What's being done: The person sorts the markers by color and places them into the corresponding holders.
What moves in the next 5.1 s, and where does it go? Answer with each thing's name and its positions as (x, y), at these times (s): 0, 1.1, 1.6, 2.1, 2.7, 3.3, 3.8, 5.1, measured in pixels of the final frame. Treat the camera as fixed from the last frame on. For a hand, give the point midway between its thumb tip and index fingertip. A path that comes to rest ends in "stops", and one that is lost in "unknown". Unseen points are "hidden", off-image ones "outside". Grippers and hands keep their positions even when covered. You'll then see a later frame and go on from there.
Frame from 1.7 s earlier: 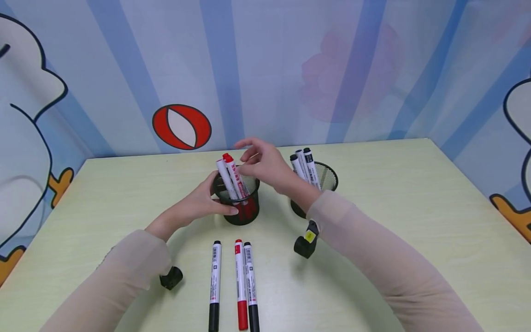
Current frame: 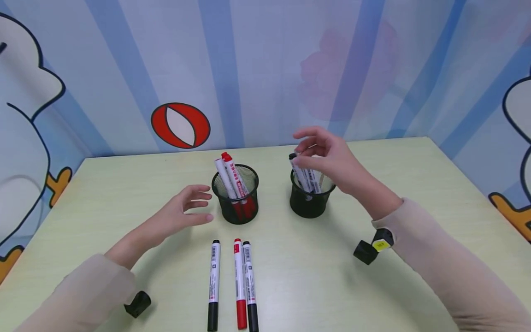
black-capped white marker: (214, 285) (214, 285) (214, 285) (214, 285) (198, 278) (201, 269) (209, 263) (267, 230)
left hand: (215, 198) (213, 230) (218, 247) (221, 253) (220, 252) (225, 243) (231, 234) (271, 207)
right hand: (292, 150) (322, 155) (321, 162) (319, 172) (314, 181) stops

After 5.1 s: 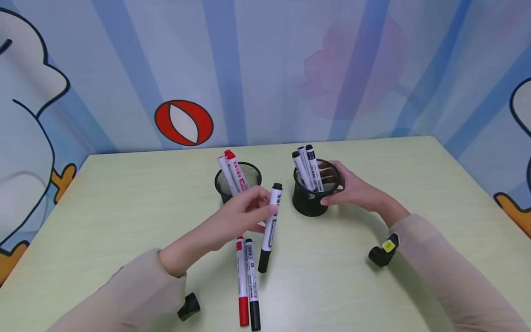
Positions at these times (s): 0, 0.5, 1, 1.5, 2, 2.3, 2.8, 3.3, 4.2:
black-capped white marker: (270, 228) (278, 216) (281, 200) (284, 187) (288, 170) (288, 163) (293, 151) (296, 157) (302, 173)
left hand: (274, 205) (278, 194) (279, 179) (280, 166) (282, 151) (282, 144) (285, 133) (286, 137) (295, 157)

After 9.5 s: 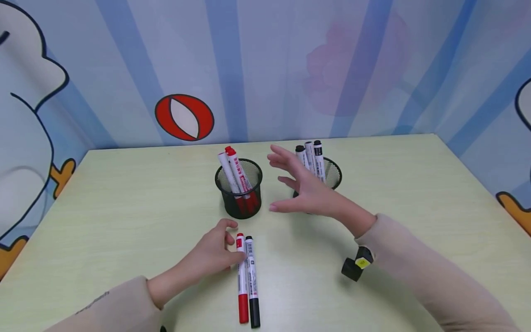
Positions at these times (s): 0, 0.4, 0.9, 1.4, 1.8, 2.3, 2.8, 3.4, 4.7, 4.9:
red-capped white marker: (242, 278) (242, 278) (236, 279) (224, 278) (222, 278) (220, 277) (223, 268) (225, 241) (217, 166) (215, 163)
left hand: (245, 235) (247, 236) (243, 239) (240, 243) (242, 245) (240, 248) (240, 235) (238, 208) (213, 138) (211, 135)
right hand: (270, 175) (259, 176) (257, 177) (252, 179) (249, 181) stops

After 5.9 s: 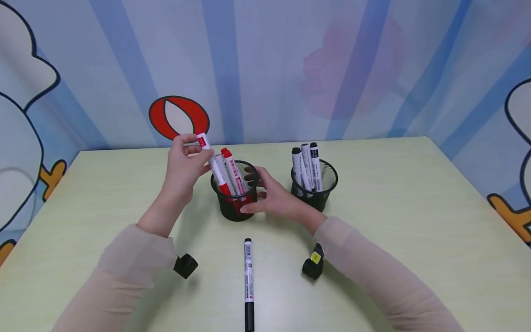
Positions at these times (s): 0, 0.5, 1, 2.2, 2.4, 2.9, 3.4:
red-capped white marker: (216, 170) (219, 175) (220, 174) (223, 183) stops
left hand: (208, 144) (213, 149) (216, 148) (221, 159) (220, 160) (214, 153) (218, 157)
right hand: (245, 186) (245, 185) (245, 185) (244, 185) (244, 186) (248, 180) (254, 174)

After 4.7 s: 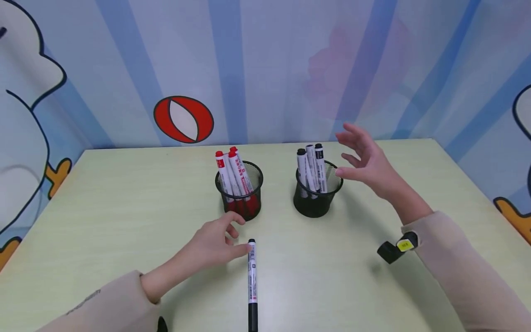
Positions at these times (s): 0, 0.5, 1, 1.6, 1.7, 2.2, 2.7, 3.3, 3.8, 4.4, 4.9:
black-capped white marker: (252, 285) (252, 285) (254, 286) (247, 279) (248, 278) (257, 272) (262, 257) (270, 236) (273, 221) (282, 202) (285, 187)
left hand: (250, 231) (251, 242) (256, 253) (263, 254) (264, 253) (271, 245) (273, 229) (277, 208) (279, 194) (283, 177) (282, 162)
right hand: (332, 149) (327, 165) (322, 175) (315, 180) stops

